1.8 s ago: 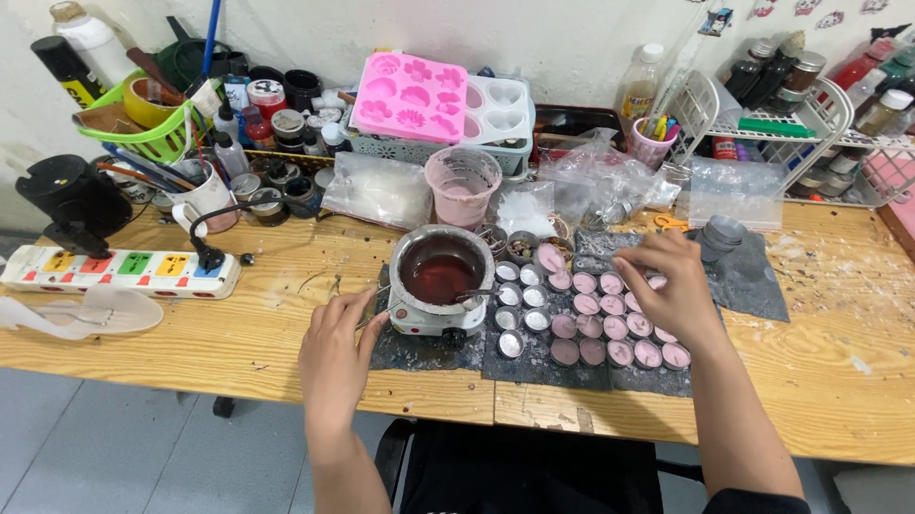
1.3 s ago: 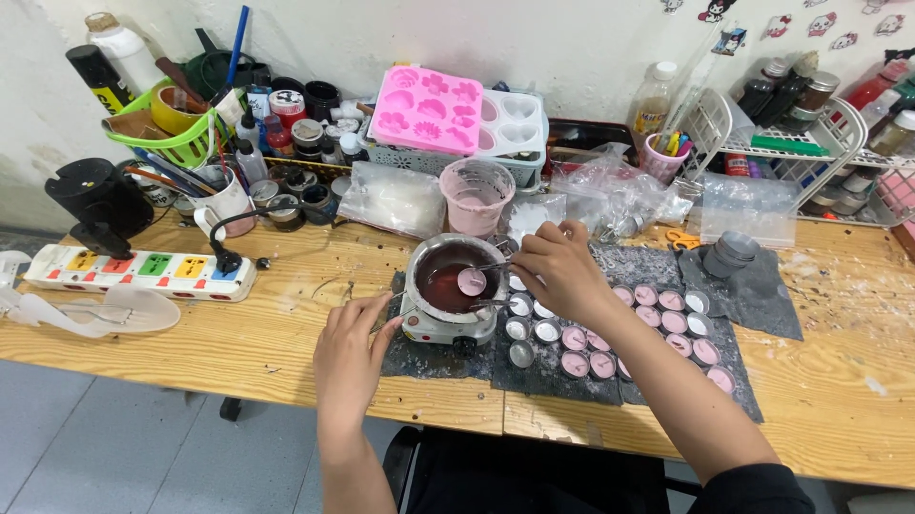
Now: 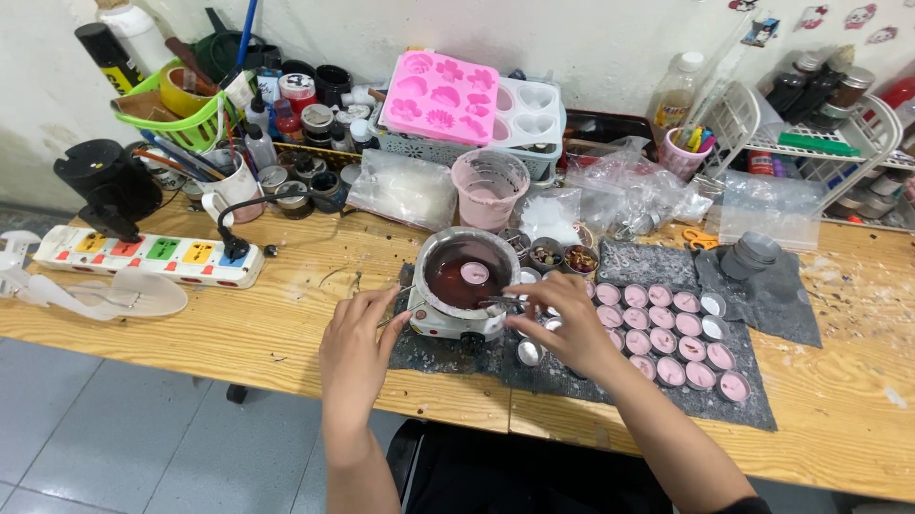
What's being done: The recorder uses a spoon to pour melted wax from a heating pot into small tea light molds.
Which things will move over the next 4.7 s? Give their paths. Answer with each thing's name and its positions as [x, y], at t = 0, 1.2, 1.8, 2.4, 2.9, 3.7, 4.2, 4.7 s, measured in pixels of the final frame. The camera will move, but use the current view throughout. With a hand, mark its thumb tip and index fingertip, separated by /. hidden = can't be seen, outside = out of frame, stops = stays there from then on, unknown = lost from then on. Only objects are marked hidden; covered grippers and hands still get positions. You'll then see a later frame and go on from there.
metal spoon: [500, 300] [490, 262] [487, 261] [492, 267] [488, 270] [488, 278] [493, 261] [493, 263]
right hand: [508, 327]/[512, 282] [516, 286]/[501, 271] [517, 270]/[509, 262] [536, 241]/[523, 245] [531, 243]/[520, 246] [520, 296]/[507, 284] [527, 252]/[521, 252] [527, 275]/[517, 267]

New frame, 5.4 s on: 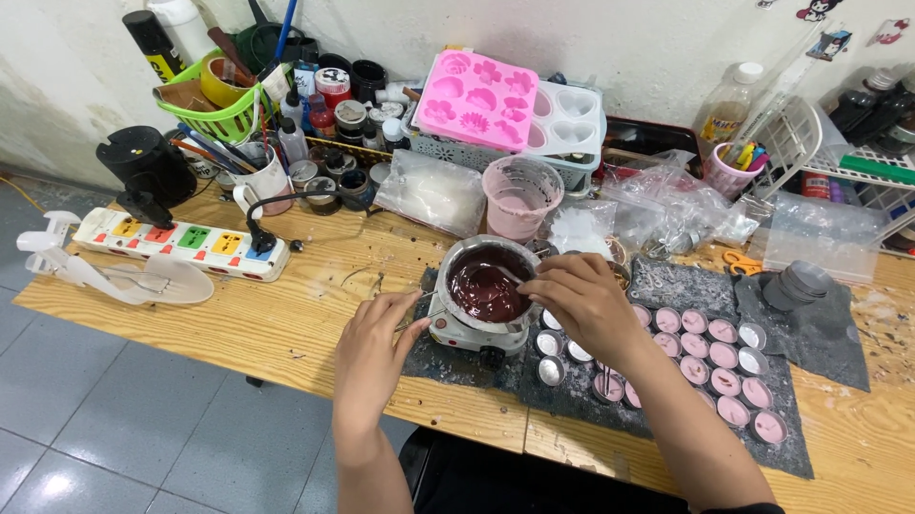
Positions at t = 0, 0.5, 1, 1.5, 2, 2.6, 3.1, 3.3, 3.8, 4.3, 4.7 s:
metal spoon: [512, 281] [514, 283] [506, 278] [517, 285] [508, 265] [499, 286] [498, 291] [504, 277] [495, 282] [510, 269] [529, 300]
right hand: [535, 300]/[527, 288] [537, 295]/[531, 286] [524, 297]/[519, 285] [534, 285]/[542, 283] [534, 285]/[529, 274] [520, 304]/[509, 290] [518, 308]/[511, 297] [520, 302]/[518, 291] [511, 308]/[508, 293] [525, 295]/[522, 285] [559, 274]/[550, 281]

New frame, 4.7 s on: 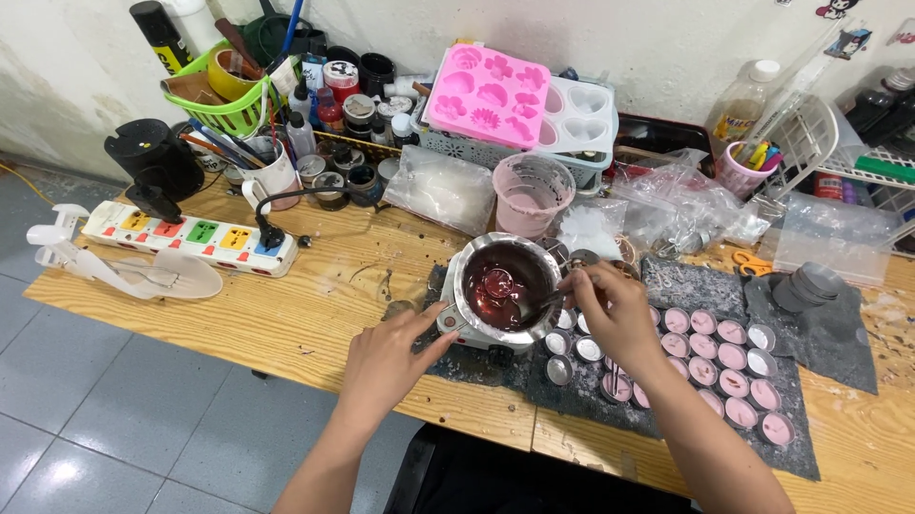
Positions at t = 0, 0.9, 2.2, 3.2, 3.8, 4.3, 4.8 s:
metal spoon: [545, 303] [540, 284] [539, 285] [529, 289] [514, 290] [521, 292] [530, 286]
right hand: [576, 278]/[566, 284] [566, 286]/[563, 283] [577, 264]/[569, 267] [558, 269]/[552, 272] [530, 313]/[532, 303] [540, 302]/[539, 297] [550, 289]/[553, 288]

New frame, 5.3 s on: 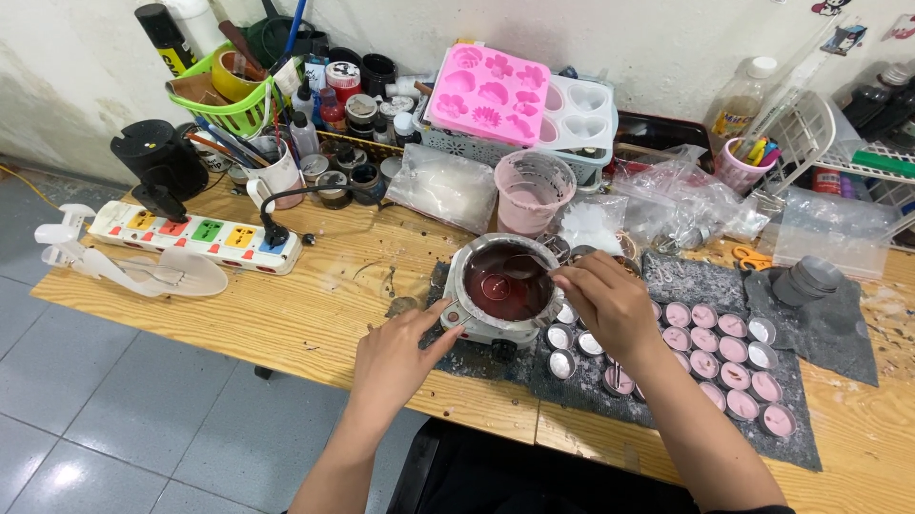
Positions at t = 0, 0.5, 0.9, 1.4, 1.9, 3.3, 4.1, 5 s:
metal spoon: [536, 268] [539, 285] [543, 294] [541, 272] [529, 273] [530, 273] [540, 281] [543, 294]
right hand: [558, 278]/[559, 271] [578, 258]/[561, 269] [572, 269]/[561, 275] [568, 270]/[563, 269] [555, 288]/[558, 283] [553, 300]/[558, 292] [567, 275]/[570, 278] [573, 278]/[565, 281]

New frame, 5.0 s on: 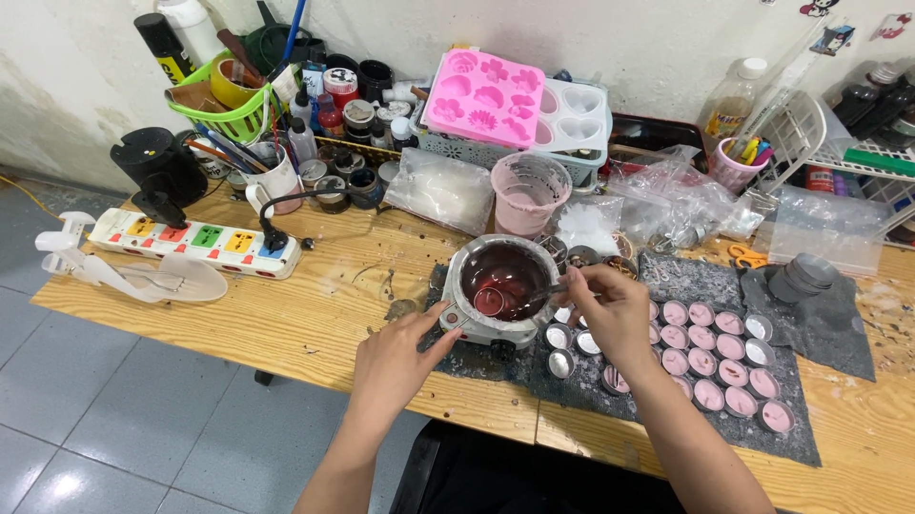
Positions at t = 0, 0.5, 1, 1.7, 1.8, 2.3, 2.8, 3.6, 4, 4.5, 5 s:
metal tweezers: [616, 380] [616, 380] [630, 361] [507, 309] [503, 304] [511, 293] [528, 299] [526, 289] [516, 305] [519, 292] [523, 323]
tea light tin: [489, 301] [489, 301] [489, 301] [489, 301] [485, 301] [497, 295] [505, 296] [511, 286] [500, 299] [505, 290] [495, 319]
right hand: [569, 277]/[561, 281] [614, 274]/[627, 285] [615, 331]/[637, 346] [510, 297]/[535, 295] [506, 295]/[530, 294] [532, 282]/[543, 283] [545, 283]/[567, 286] [564, 282]/[564, 287] [532, 286]/[551, 289] [529, 280]/[556, 280] [558, 323]/[550, 323]

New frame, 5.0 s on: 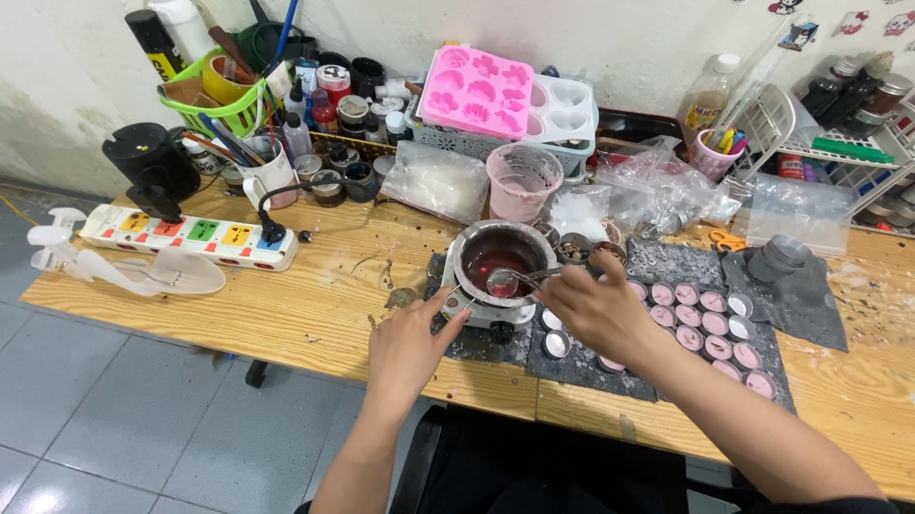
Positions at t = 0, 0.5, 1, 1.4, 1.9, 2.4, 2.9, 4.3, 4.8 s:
metal spoon: [545, 273] [545, 273] [545, 273] [545, 273] [545, 273] [545, 273] [545, 273] [531, 243] [539, 232]
metal tweezers: [530, 281] [557, 298] [561, 302] [560, 299] [633, 289] [634, 306] [609, 332] [588, 324] [588, 324]
tea light tin: [502, 283] [526, 285] [530, 285] [531, 285] [601, 280] [598, 307] [584, 345] [589, 336] [589, 336]
right hand: [556, 295]/[548, 295] [569, 316]/[580, 313] [570, 317]/[580, 313] [573, 318]/[581, 314] [649, 299]/[659, 299] [636, 305]/[653, 308] [613, 341]/[630, 337] [560, 251]/[554, 244] [570, 242]/[566, 233]

